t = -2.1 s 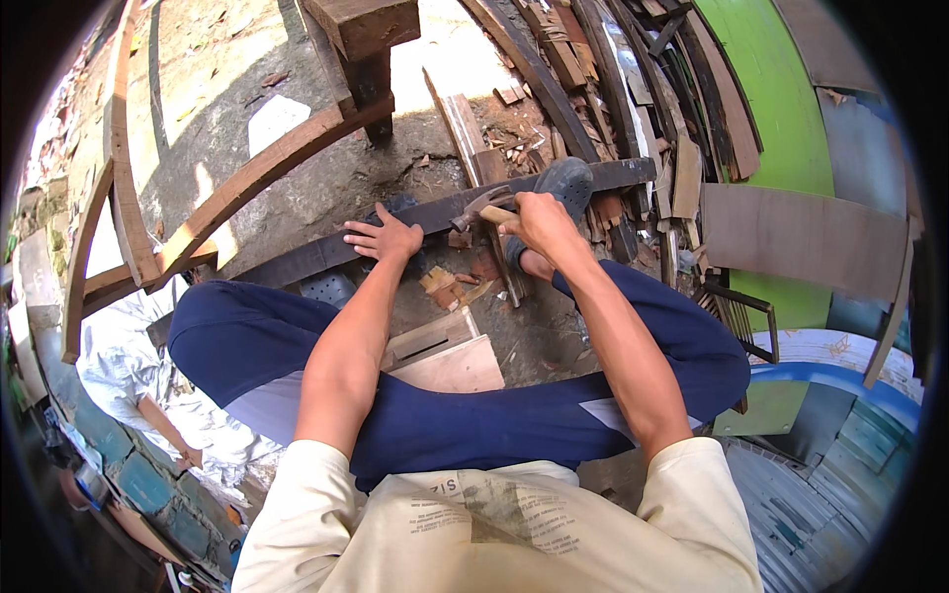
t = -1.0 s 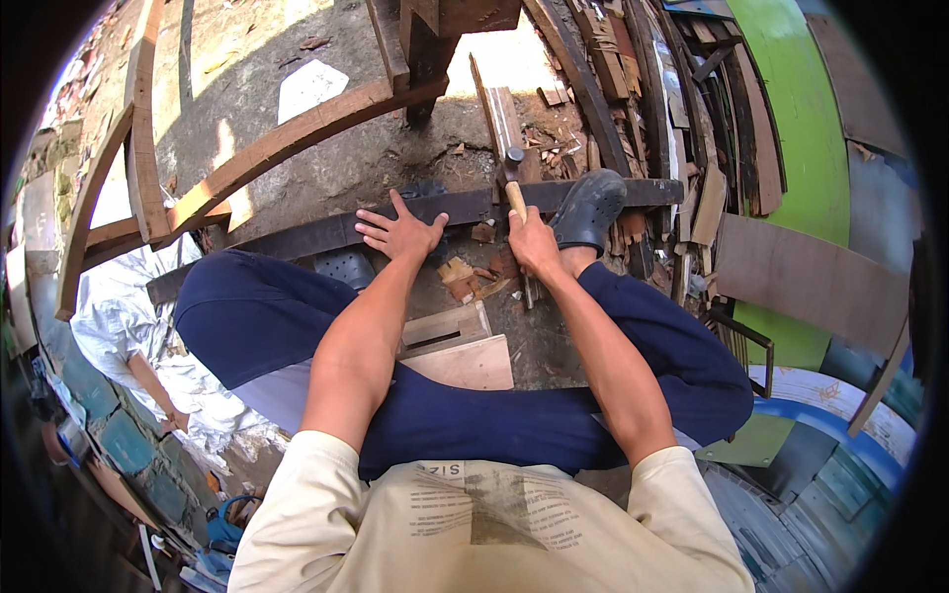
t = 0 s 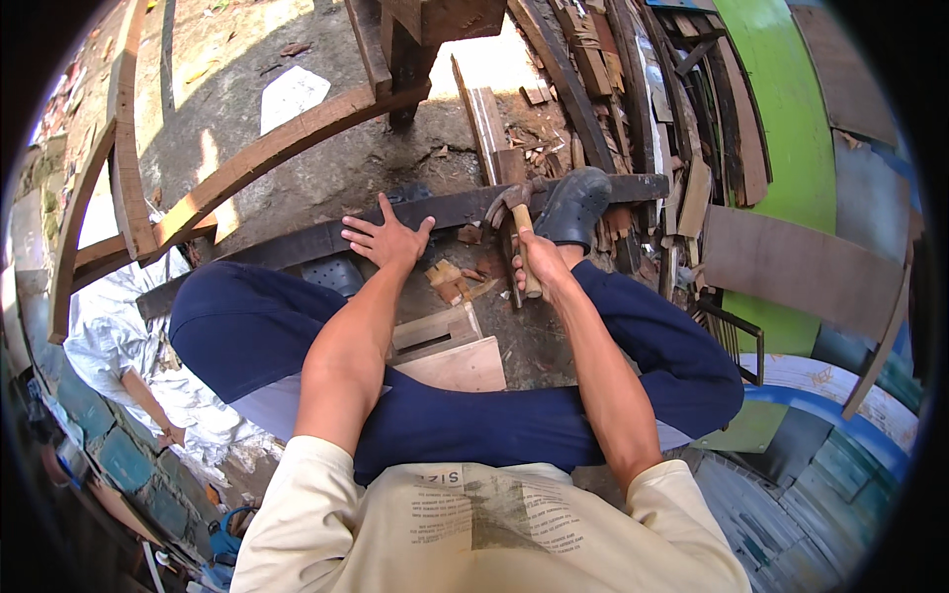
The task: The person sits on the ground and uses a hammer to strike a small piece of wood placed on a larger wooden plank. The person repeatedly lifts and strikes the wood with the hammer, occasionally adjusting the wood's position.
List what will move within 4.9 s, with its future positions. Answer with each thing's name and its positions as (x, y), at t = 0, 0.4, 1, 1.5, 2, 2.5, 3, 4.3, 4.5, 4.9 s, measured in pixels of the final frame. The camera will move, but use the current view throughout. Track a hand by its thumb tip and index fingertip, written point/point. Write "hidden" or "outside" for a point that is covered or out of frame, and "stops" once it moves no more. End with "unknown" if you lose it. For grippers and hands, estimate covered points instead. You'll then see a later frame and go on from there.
claw hammer with wooden handle: (522, 219) (502, 197) (503, 197) (501, 209) (478, 217) (508, 193) (502, 200) (507, 192) (511, 189) (463, 197)
long dark wooden plank: (403, 218) (403, 218) (403, 218) (403, 218) (403, 218) (403, 218) (403, 218) (388, 223) stops
right hand: (522, 228)/(513, 247) (493, 204)/(495, 224) (494, 202)/(492, 230) (493, 214)/(483, 240) (467, 224)/(462, 248) (514, 228)/(537, 215) (517, 217)/(533, 201) (522, 202)/(546, 190) (523, 198)/(552, 187) (475, 207)/(503, 194)

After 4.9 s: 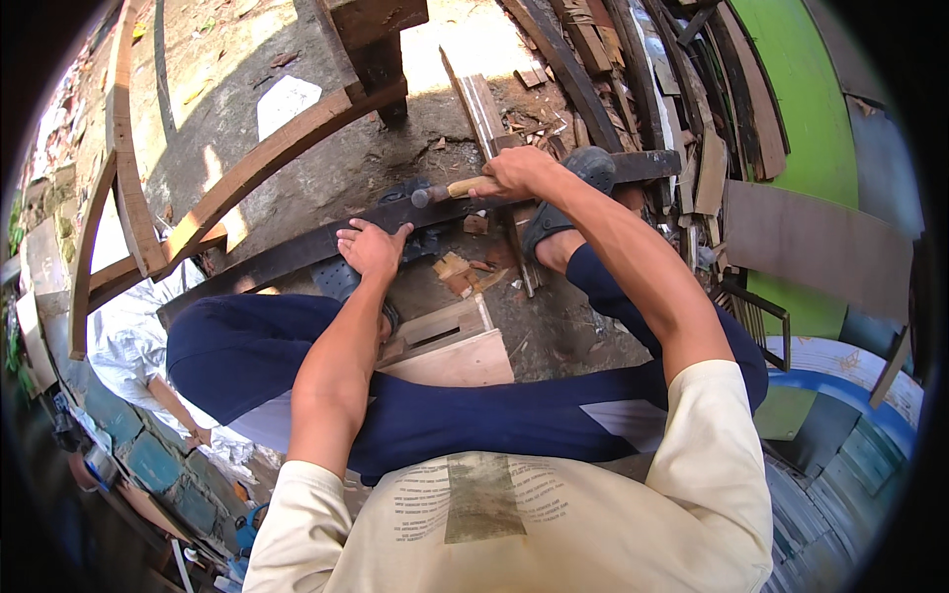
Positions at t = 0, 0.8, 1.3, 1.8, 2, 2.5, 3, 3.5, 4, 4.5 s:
claw hammer with wooden handle: (460, 188) (451, 197) (484, 186) (512, 164) (527, 157) (523, 198) (529, 193) (541, 188) (534, 187) (528, 193)
right hand: (471, 198)/(502, 181) (462, 208)/(492, 189) (499, 199)/(524, 185) (514, 175)/(548, 188) (533, 177)/(554, 187) (519, 226)/(531, 215) (530, 201)/(531, 196) (525, 205)/(531, 191) (522, 203)/(533, 184) (521, 210)/(538, 188)

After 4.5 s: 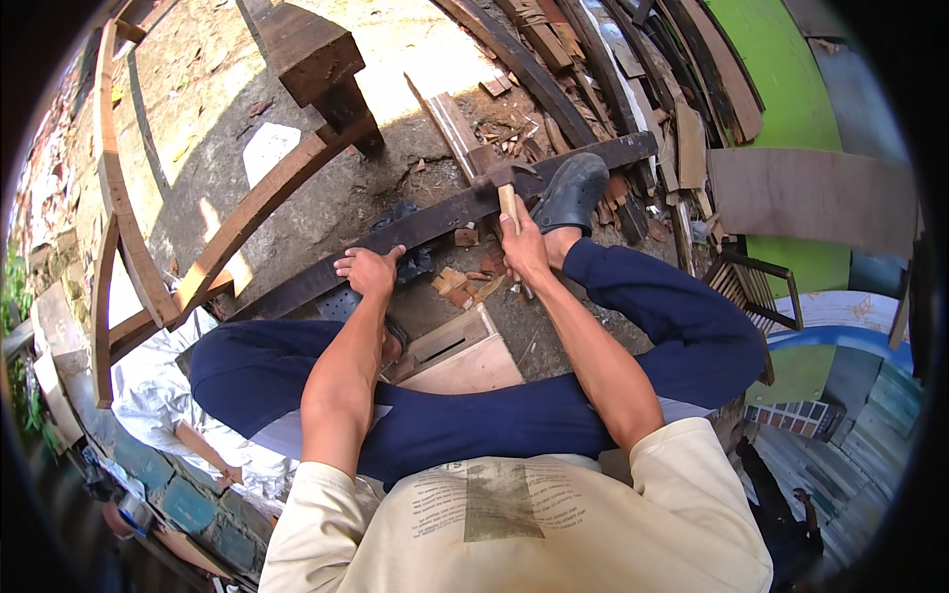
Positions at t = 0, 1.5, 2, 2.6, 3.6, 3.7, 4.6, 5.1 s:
claw hammer with wooden handle: (507, 199) (498, 209) (503, 194) (505, 207) (543, 201) (539, 204) (423, 235) (445, 210)
long dark wooden plank: hidden hidden (378, 241) (383, 234) (362, 257) (353, 266) (285, 351) (296, 318)
right hand: (502, 216)/(516, 192) (495, 233)/(510, 205) (500, 221)/(514, 198) (501, 224)/(511, 226) (548, 224)/(564, 212) (548, 224)/(563, 211) (458, 247)/(465, 230) (462, 231)/(469, 217)

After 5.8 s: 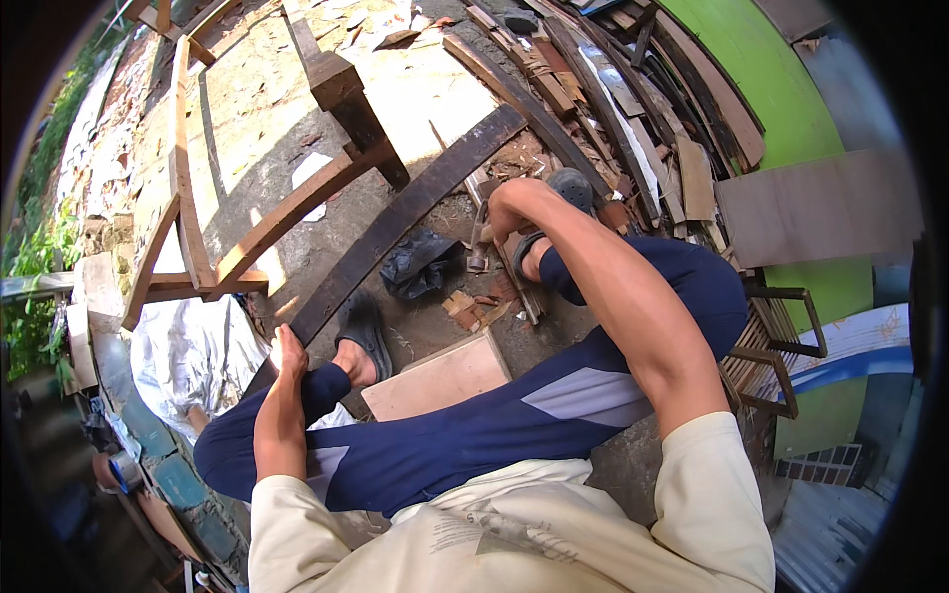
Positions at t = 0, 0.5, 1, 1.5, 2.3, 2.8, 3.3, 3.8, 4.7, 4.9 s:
claw hammer with wooden handle: (486, 231) (541, 172) (540, 220) (537, 242) (533, 251) (529, 239) (518, 181) (523, 189) (530, 167) (519, 199)
long dark wooden plank: (319, 308) (339, 318) (386, 281) (394, 283) (393, 275) (386, 272) (373, 294) stops
left hand: (296, 343)/(290, 333) (321, 348)/(312, 328) (391, 299)/(371, 253) (405, 300)/(401, 260) (489, 232)/(488, 199) (476, 232)/(445, 214) (451, 269)/(416, 251) unknown
right hand: (502, 247)/(523, 237) (575, 190)/(573, 183) (556, 247)/(565, 234) (561, 266)/(567, 250) (535, 267)/(554, 257) (543, 257)/(556, 249) (536, 193)/(532, 170) (542, 196)/(532, 180) (531, 185)/(542, 170) (531, 205)/(529, 186)

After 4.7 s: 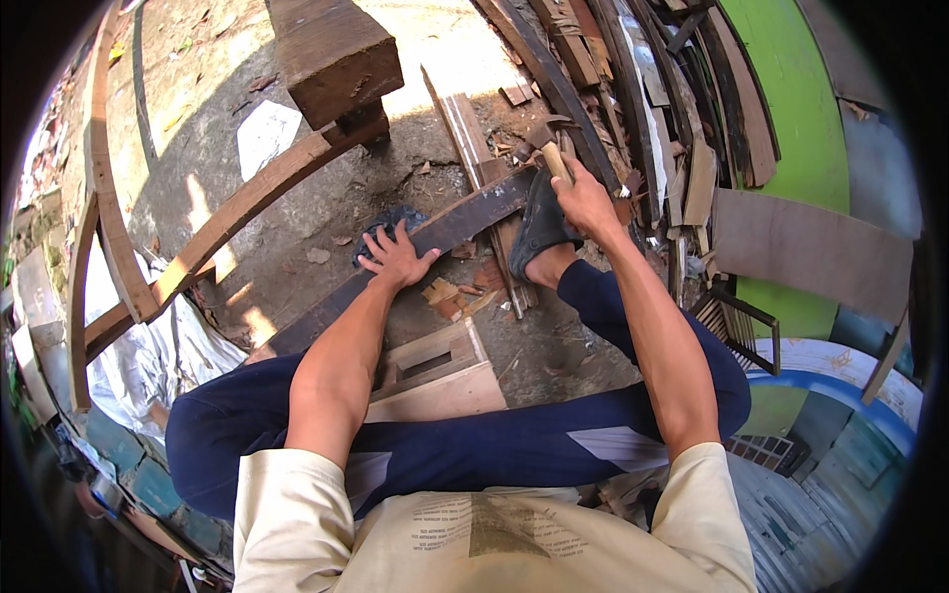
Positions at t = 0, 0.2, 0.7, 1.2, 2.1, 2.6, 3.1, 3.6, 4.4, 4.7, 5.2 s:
claw hammer with wooden handle: (555, 159) (536, 194) (538, 180) (517, 214) (533, 199) (516, 189) (515, 190) (494, 211) (537, 303) (507, 318) (516, 327)
long dark wooden plank: (353, 294) (353, 294) (353, 294) (353, 294) (315, 320) (341, 305) (347, 302) (348, 304) (421, 396) (421, 396) (376, 342)
right hand: (555, 185)/(565, 162) (551, 208)/(548, 179) (551, 198)/(545, 174) (534, 223)/(528, 218) (545, 208)/(552, 185) (525, 193)/(555, 173) (526, 203)/(546, 185) (516, 239)/(518, 228) (565, 309)/(568, 295) (534, 330)/(535, 317) (540, 335)/(541, 325)

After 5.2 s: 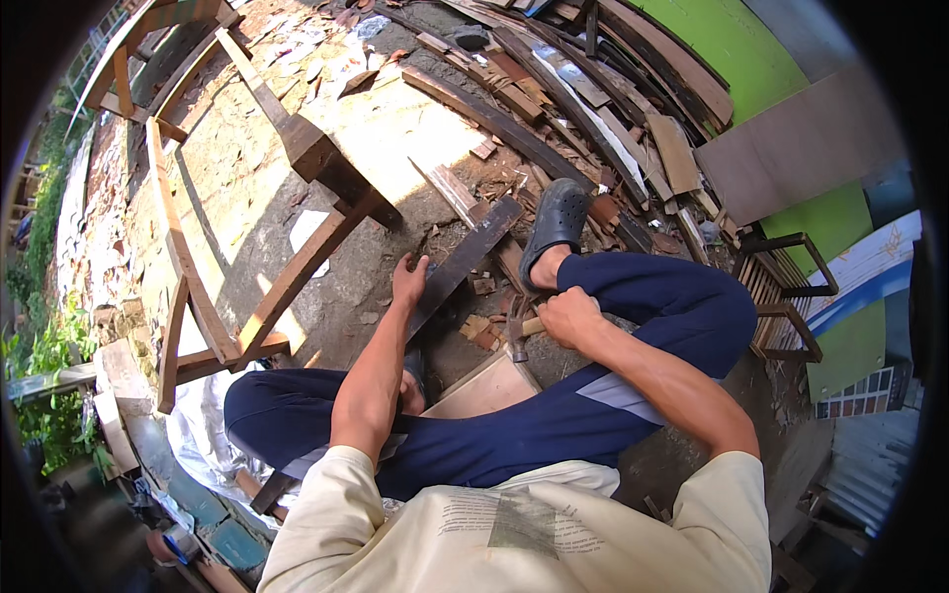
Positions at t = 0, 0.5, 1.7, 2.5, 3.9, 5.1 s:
claw hammer with wooden handle: (532, 325) (530, 309) (471, 278) (472, 268) (406, 261) hidden
long dark wooden plank: (400, 338) (368, 360) (348, 369) (366, 356) (281, 405) (247, 4)
left hand: (428, 258)/(412, 255) (415, 356)/(383, 338) (393, 333)/(367, 355) (359, 368)/(379, 412) (334, 331)/(334, 326) outside
right hand: (556, 325)/(555, 318) (553, 321)/(558, 299) (495, 288)/(509, 265) (493, 275)/(506, 255) (422, 270)/(455, 247) outside

